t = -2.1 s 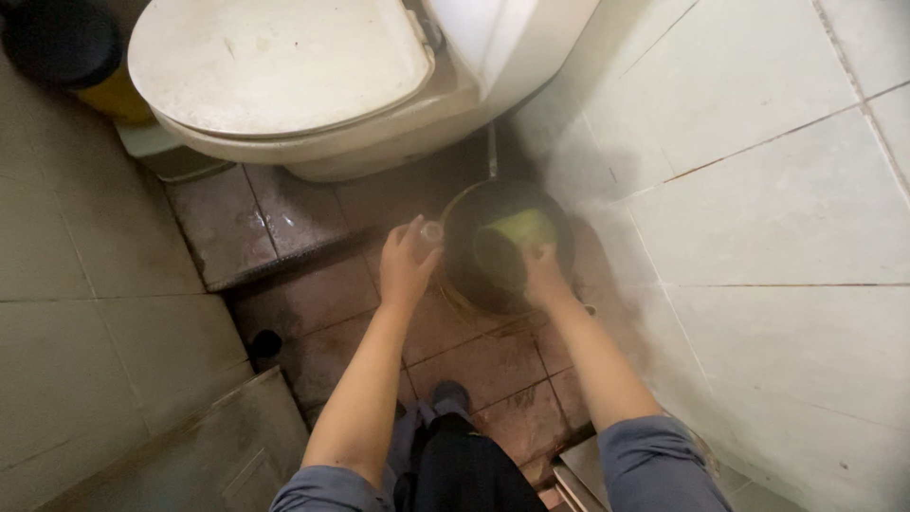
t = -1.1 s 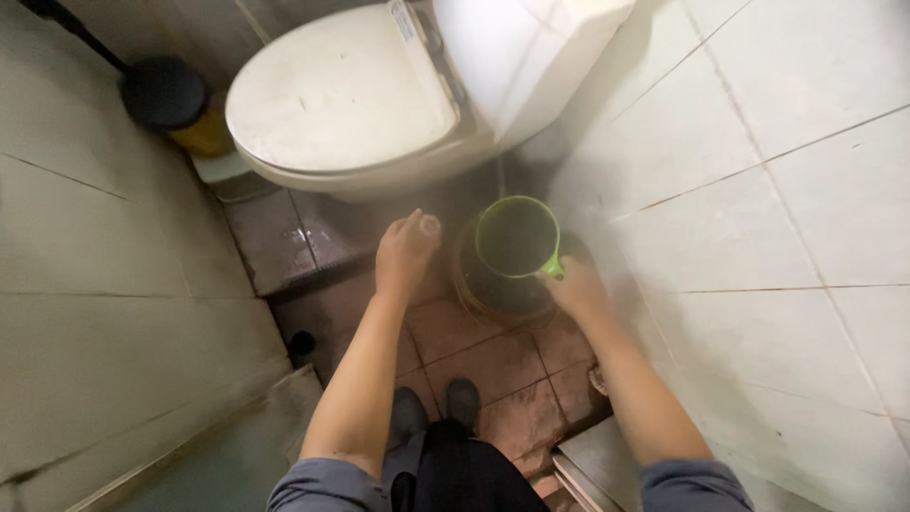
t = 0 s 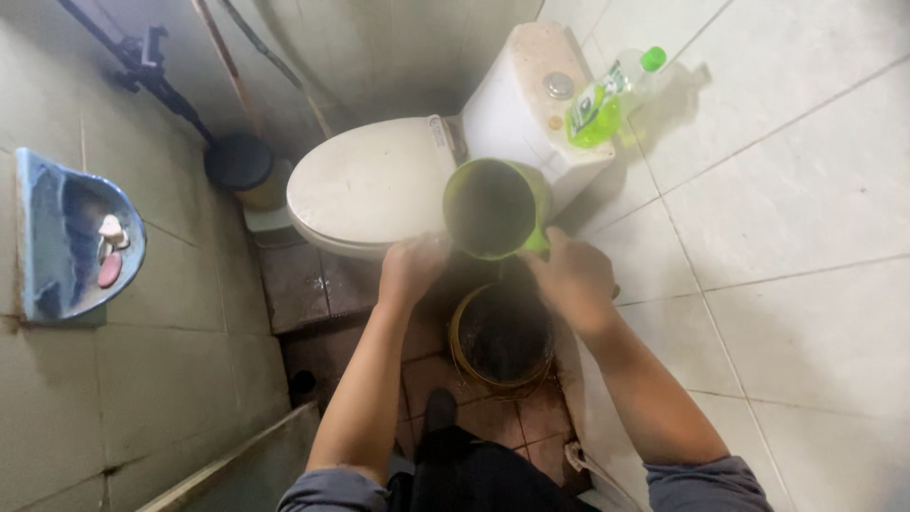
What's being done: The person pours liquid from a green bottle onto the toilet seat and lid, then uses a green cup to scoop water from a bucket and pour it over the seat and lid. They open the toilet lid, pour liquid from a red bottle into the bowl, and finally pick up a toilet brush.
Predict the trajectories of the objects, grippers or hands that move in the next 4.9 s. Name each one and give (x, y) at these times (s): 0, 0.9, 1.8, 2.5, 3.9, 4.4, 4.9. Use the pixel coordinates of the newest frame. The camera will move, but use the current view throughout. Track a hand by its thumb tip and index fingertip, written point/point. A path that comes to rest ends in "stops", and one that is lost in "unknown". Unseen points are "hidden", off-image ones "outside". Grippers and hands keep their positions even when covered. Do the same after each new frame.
green plastic water scoop: (496, 209) (476, 154) (461, 135) (465, 131) (534, 256) (512, 303) (512, 303)
clear bottle with red label: (434, 250) (426, 223) (418, 213) (423, 214) (437, 220) (452, 208) (456, 178)
left hand: (432, 246)/(436, 248) (416, 224)/(423, 227) (417, 209)/(416, 212) (422, 212)/(415, 215) (445, 216)/(441, 220) (459, 210)/(453, 196) (467, 180)/(461, 171)
right hand: (519, 249)/(546, 242) (504, 213)/(532, 203) (493, 203)/(519, 195) (493, 205)/(519, 193) (547, 297)/(557, 285) (563, 286)/(564, 285) (547, 128)/(559, 92)

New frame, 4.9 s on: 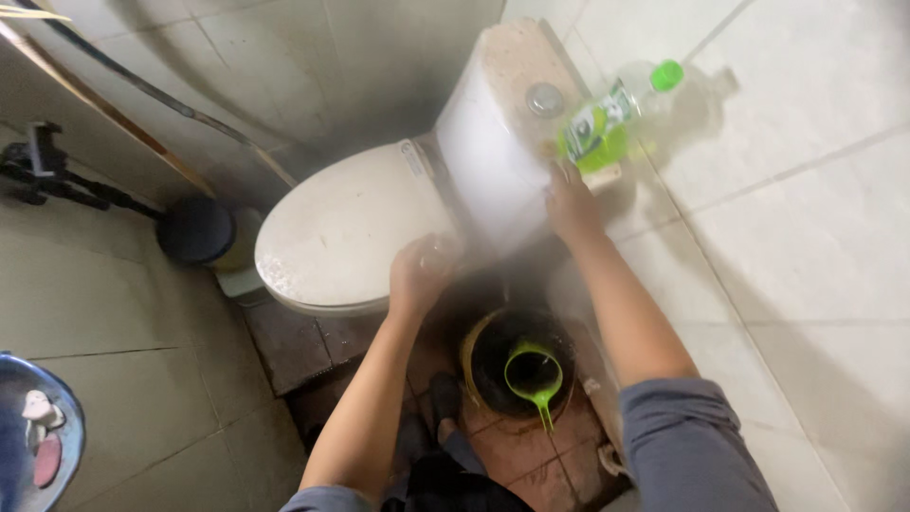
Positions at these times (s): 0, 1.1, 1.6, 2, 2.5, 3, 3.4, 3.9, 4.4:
clear bottle with red label: (441, 256) (429, 239) (429, 246) (437, 264) (438, 248) (437, 246) (435, 259) (451, 221) (448, 214)
small yellow bottle cap: (549, 149) hidden hidden hidden hidden hidden (443, 207) hidden hidden
left hand: (454, 257)/(445, 246) (431, 225)/(431, 231) (433, 240)/(425, 235) (448, 252)/(436, 247) (454, 235)/(444, 235) (457, 243)/(445, 238) (448, 242)/(434, 221) (439, 232)/(425, 238) (420, 240)/(405, 231)
right hand: (536, 183)/(544, 140) (429, 218)/(428, 213) (433, 233)/(435, 224) (437, 237)/(444, 224) (433, 226)/(448, 215) (437, 220)/(453, 221) (436, 219)/(435, 197) (498, 164)/(504, 164) (504, 163)/(511, 166)

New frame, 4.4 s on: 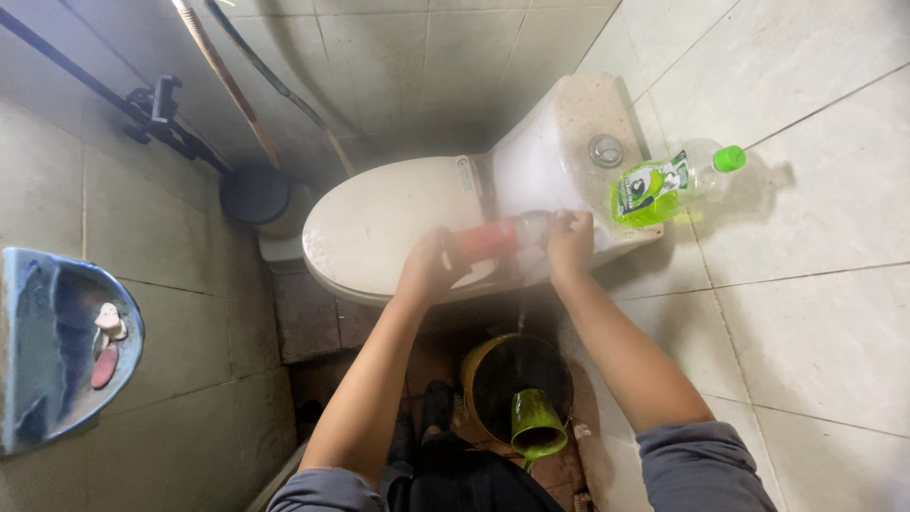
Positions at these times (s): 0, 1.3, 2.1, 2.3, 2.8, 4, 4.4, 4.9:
green plastic water scoop: (537, 424) (537, 424) (537, 424) (537, 424) (537, 424) (546, 409) (531, 377) (512, 290)
clear bottle with red label: (498, 239) (610, 163) (612, 170) stops
left hand: (466, 256)/(453, 245) (452, 249)/(437, 217) (461, 275)/(449, 241) (473, 317)/(466, 286) (497, 388)/(492, 358) (481, 378)/(475, 360) (444, 358)/(438, 336) (412, 301)/(402, 281)
right hand: (559, 205)/(564, 209) (638, 142)/(649, 124) (637, 233)/(658, 213) (624, 326)/(642, 310) (582, 426)/(592, 400) (542, 439)/(540, 442) (537, 409)/(537, 406) (529, 300)/(535, 296)

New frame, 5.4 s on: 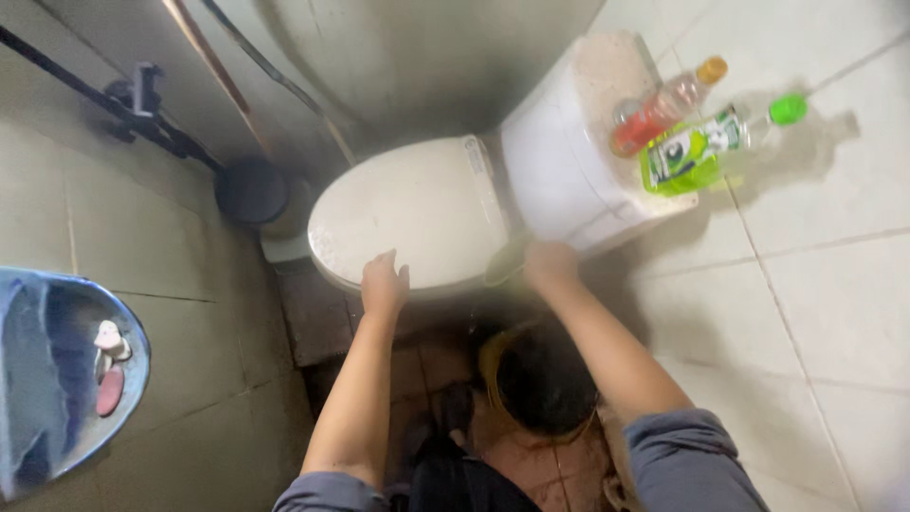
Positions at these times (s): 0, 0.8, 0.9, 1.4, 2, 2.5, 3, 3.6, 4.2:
green plastic water scoop: (512, 265) (452, 217) (460, 212) (496, 231) (563, 325) (581, 414) (579, 389) (584, 240) (546, 86)
left hand: (405, 267)/(392, 251) (376, 269)/(360, 255) (374, 269)/(359, 257) (383, 270)/(367, 256) (440, 296)/(430, 276) (456, 338)/(450, 319) (486, 335)/(479, 311) (514, 235)/(506, 209) (501, 128)/(509, 121)
right hand: (535, 257)/(537, 259) (471, 195)/(474, 200) (474, 183)/(476, 188) (518, 204)/(522, 207) (584, 332)/(585, 324) (593, 413)/(589, 417) (604, 393)/(601, 401) (627, 273)/(623, 256) (579, 142)/(580, 123)

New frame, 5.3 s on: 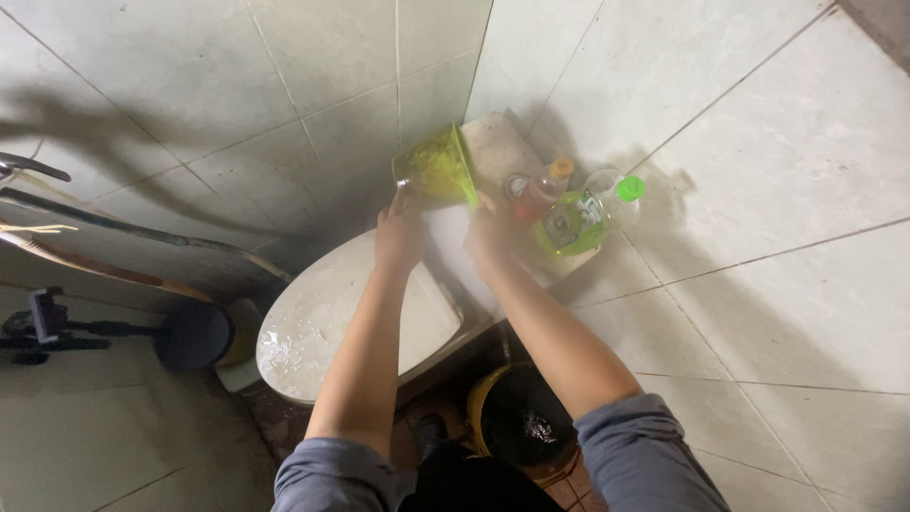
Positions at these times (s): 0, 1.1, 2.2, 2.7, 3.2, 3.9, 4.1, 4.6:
green plastic water scoop: (435, 166) (574, 324) (651, 319) (630, 305) (585, 287) (443, 189) (433, 186) (488, 283)
green dish soap bottle: (584, 218) (584, 218) (607, 236) (564, 271) (460, 277) (356, 279) (354, 273) (403, 253)
left hand: (420, 222)/(417, 186) (491, 260)/(477, 222) (619, 264)/(595, 202) (583, 278)/(559, 229) (479, 286)/(442, 239) (379, 287)/(324, 254) (377, 282)/(320, 250) (422, 262)/(380, 220)
right hand: (479, 210)/(476, 192) (628, 335)/(620, 325) (684, 326)/(687, 329) (667, 302)/(666, 310) (615, 252)/(613, 254) (513, 221)/(519, 208) (498, 195)/(506, 191) (539, 260)/(546, 262)

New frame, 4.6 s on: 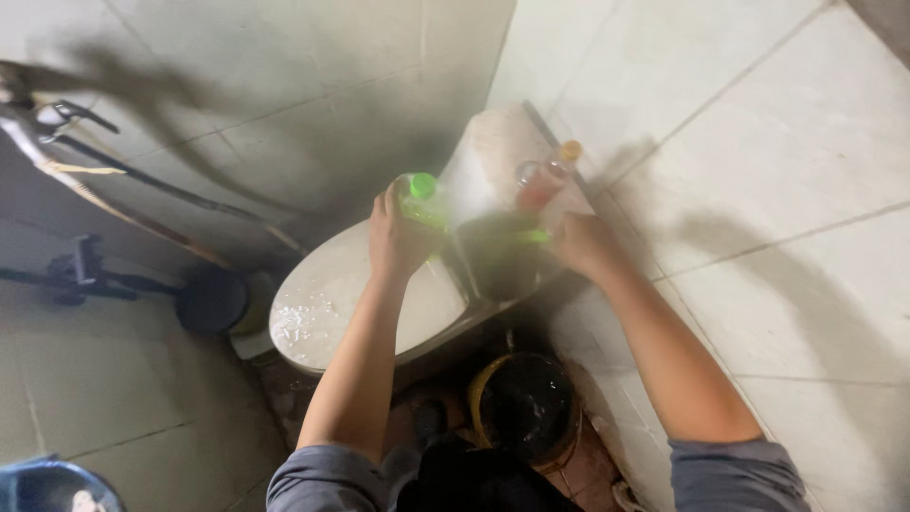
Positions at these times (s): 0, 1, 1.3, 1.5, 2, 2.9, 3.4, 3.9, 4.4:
green plastic water scoop: (500, 253) (631, 341) (656, 341) (630, 348) (569, 456) (525, 423) (491, 363) (415, 334) (465, 313)
green dish soap bottle: (421, 213) (633, 204) (620, 194) stops
left hand: (437, 222)/(401, 176) (654, 225)/(626, 165) (632, 250)/(607, 192) (582, 308)/(567, 266) (442, 424)/(424, 401) (396, 438)/(374, 420) (380, 432)/(356, 418) (355, 420)/(331, 411) (353, 392)/(330, 389)
right hand: (553, 234)/(560, 239) (672, 341)/(677, 301) (686, 361)/(692, 344) (677, 389)/(675, 387) (586, 462)/(586, 462) (546, 432)/(548, 421) (510, 381)/(514, 378) (443, 336)/(448, 330) (468, 285)/(471, 285)

